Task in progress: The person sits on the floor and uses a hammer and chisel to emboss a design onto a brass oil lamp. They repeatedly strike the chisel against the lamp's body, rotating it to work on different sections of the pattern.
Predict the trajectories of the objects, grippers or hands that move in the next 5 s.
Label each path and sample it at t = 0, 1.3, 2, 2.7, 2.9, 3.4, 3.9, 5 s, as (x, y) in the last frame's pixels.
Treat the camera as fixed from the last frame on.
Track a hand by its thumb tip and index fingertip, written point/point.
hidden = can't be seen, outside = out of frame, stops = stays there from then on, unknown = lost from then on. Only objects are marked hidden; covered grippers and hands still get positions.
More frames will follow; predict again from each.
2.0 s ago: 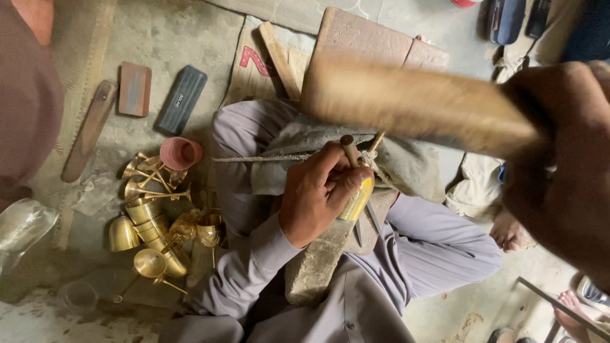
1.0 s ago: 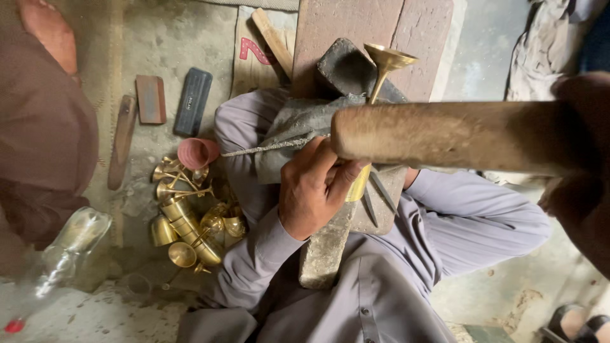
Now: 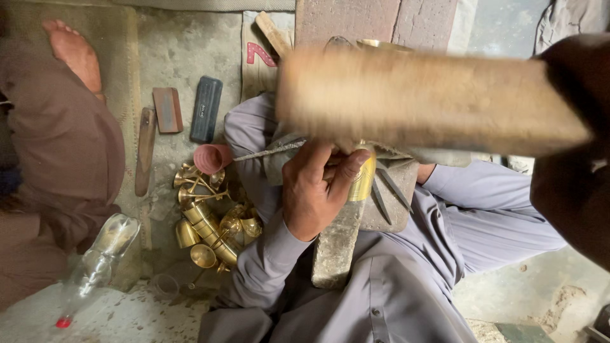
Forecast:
flat wooden mallet stick: (429, 103) (470, 108) (451, 138) (461, 136) (461, 136) (465, 144) (525, 180) (479, 143)
small metal chisel: (362, 148) (358, 142) (366, 148) (374, 154) (382, 151) (387, 139) (389, 144) (395, 156)
left hand: (365, 155)/(349, 152) (379, 155)/(361, 143) (381, 159)/(373, 136) (391, 161)/(375, 146) (393, 162)/(376, 147) (390, 158)/(383, 138) (398, 164)/(390, 131) (406, 177)/(384, 156)
right hand: (548, 142)/(526, 83) (569, 151)/(574, 92) (545, 166)/(539, 129) (544, 151)/(557, 122) (553, 161)/(554, 130) (537, 184)/(540, 151) (481, 222)/(517, 202) (537, 176)/(553, 138)

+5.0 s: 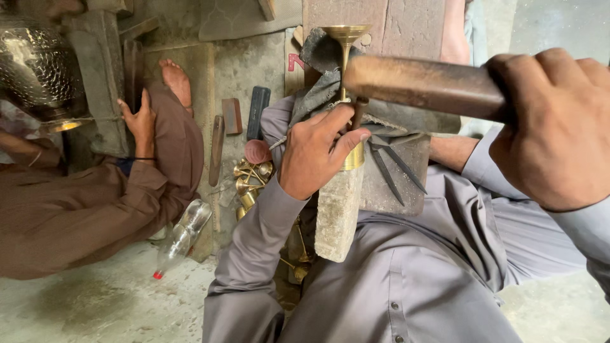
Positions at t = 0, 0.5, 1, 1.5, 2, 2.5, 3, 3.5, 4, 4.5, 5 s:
flat wooden mallet stick: (429, 88) (427, 90) (418, 93) (406, 131) (438, 143) (539, 147) (511, 107) (463, 109) (473, 120) (498, 146) (536, 168)
small metal chisel: (357, 114) (350, 123) (346, 129) (333, 155) (325, 136) (316, 113) (368, 113) (384, 118) (394, 123) (406, 128) (404, 146)
left hand: (368, 132)/(350, 116) (365, 137)/(350, 123) (362, 140)/(348, 126) (350, 140)/(341, 135) (358, 146)/(342, 129) (339, 121)/(325, 110) (375, 133)/(367, 101) (384, 143)/(380, 111) (387, 145)/(393, 112) (388, 150)/(402, 120) (388, 159)/(408, 137)
right hand: (509, 115)/(501, 65) (516, 118)/(498, 71) (505, 127)/(501, 78) (495, 125)/(501, 100) (506, 137)/(505, 111) (539, 188)/(563, 161) (516, 154)/(541, 120) (519, 145)/(510, 102) (525, 165)/(525, 124) (503, 189)/(525, 156) (480, 215)/(521, 191)

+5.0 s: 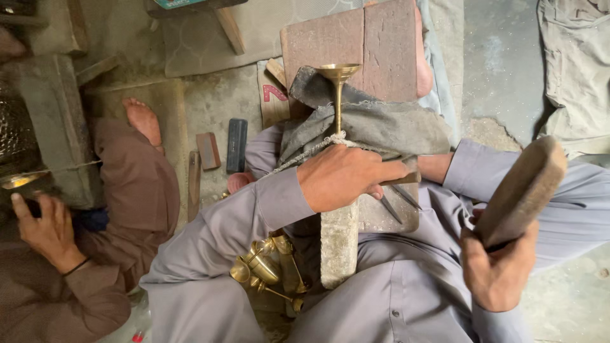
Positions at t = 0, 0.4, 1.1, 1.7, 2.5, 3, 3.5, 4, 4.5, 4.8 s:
flat wooden mallet stick: (521, 192) (490, 222) (428, 242) (419, 203) (360, 158) (308, 120) (262, 160) (240, 178) (286, 149) (383, 90)
small metal chisel: (400, 178) (289, 216) (336, 288) (305, 217) (322, 145) (315, 154) hidden hidden hidden (329, 157)
engraved brass goblet-shaped lamp: (338, 133) (338, 133) (339, 166) (315, 164) stops
left hand: (386, 192)/(403, 170) (315, 215)/(308, 207) (363, 280)/(344, 275) (325, 226)/(321, 221) (330, 158)/(322, 145) (323, 164)/(317, 154) (338, 179)/(327, 169) (348, 180)/(336, 168) (344, 180)/(336, 167) (337, 169)/(330, 153)
right hand: (473, 235)/(506, 209) (472, 238)/(500, 226) (344, 184)/(360, 163) (437, 179)/(451, 157) (507, 191)/(549, 178) (373, 131)/(357, 93) (332, 152)/(311, 116) (320, 161)/(275, 120) (393, 125)/(342, 77) (476, 123)/(442, 73)

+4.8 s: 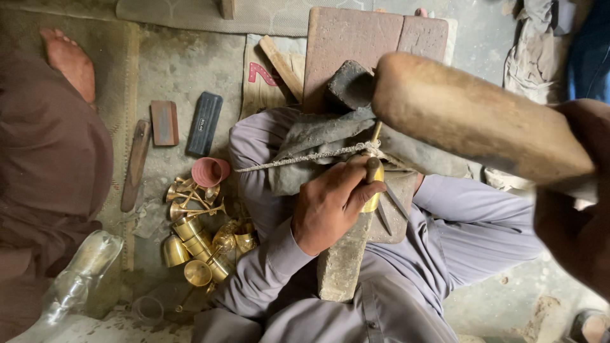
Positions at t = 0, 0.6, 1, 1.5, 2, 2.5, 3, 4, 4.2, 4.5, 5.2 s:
flat wooden mallet stick: (481, 124) (532, 167) (546, 233) (527, 209) (483, 177) (467, 192) (338, 234) (468, 159) (463, 163) (510, 131) (471, 174)
small metal chisel: (372, 171) (422, 172) (430, 201) (411, 174) (406, 174) (326, 193) (344, 188) (387, 178) (383, 183) (389, 175) (384, 184)
left hand: (382, 186)/(371, 166) (398, 188)/(416, 166) (397, 187)/(433, 179) (398, 191)/(420, 154) (394, 185)/(399, 167) (354, 195)/(336, 189) (345, 205)/(347, 197) (391, 196)/(383, 170) stops
right hand: (542, 173)/(536, 123) (531, 206)/(540, 180) (483, 233)/(501, 227) (515, 236)/(533, 225) (536, 214)/(538, 199) (474, 223)/(506, 179) (411, 202)/(396, 167) (547, 178)/(535, 131) (539, 174)/(532, 130) (536, 166)/(518, 132) (540, 193)/(533, 151)

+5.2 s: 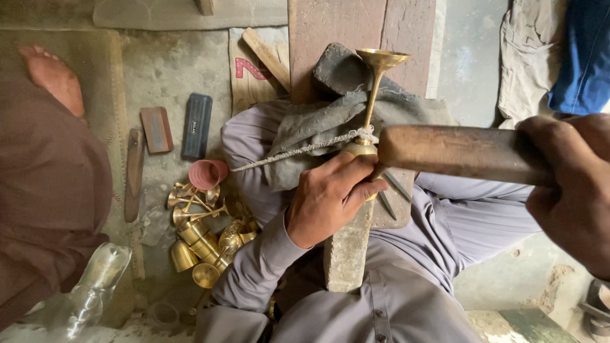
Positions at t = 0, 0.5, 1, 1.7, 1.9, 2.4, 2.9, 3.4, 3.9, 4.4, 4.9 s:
flat wooden mallet stick: (467, 154) (465, 173) (467, 146) (504, 186) (506, 203) (519, 176) (416, 149) (380, 137) (453, 225) hidden hidden
small metal chisel: (377, 171) (355, 170) (351, 164) (416, 179) (417, 190) (352, 165) (346, 169) (341, 173) (312, 178) (321, 171) (319, 163)
left hand: (386, 185)/(378, 158) (374, 177)/(363, 161) (370, 182)/(353, 169) (391, 183)/(424, 162) (385, 187)/(421, 174) (373, 189)/(361, 163) (366, 188)/(354, 171) (358, 186)/(347, 178) (330, 194)/(321, 179) (337, 192)/(330, 169) (337, 181)/(329, 162)
right hand: (541, 167)/(531, 124) (541, 187)/(525, 141) (537, 157)/(530, 100) (519, 196)/(533, 176) (513, 207)/(527, 192) (524, 190)/(534, 164) (487, 147)/(475, 102) (476, 166)/(449, 126) (428, 242)/(451, 237) (383, 187)/(391, 163) (357, 178)/(365, 146)

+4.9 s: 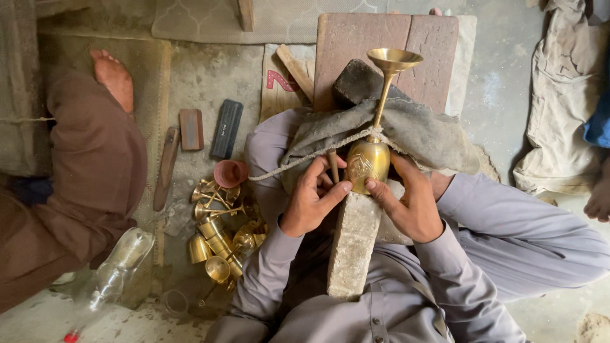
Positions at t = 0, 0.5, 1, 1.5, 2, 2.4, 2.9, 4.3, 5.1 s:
flat wooden mallet stick: hidden hidden hidden hidden hidden (489, 224) (494, 167) (467, 228) (559, 171)
small metal chisel: (334, 167) (336, 169) (337, 171) (323, 170) (360, 152) (415, 158) (420, 159) (402, 152) (418, 169)
engraved brass goblet-shaped lamp: (368, 162) (374, 165) (376, 163) (377, 171) stops
left hand: (349, 185)/(344, 167) (355, 189)/(347, 172) (355, 190)/(347, 172) (343, 185)/(334, 170) (377, 172)/(371, 146) (418, 178)/(414, 141) (421, 180)/(421, 148) (405, 175)/(408, 144) (409, 190)/(423, 159)
right hand: (367, 183)/(381, 154) (380, 189)/(381, 158) (383, 187)/(384, 153) (427, 192)/(429, 184) (411, 236)/(431, 230) (491, 252)/(502, 242) (554, 198)/(568, 159) (453, 254)/(478, 244) (548, 208)/(564, 176)

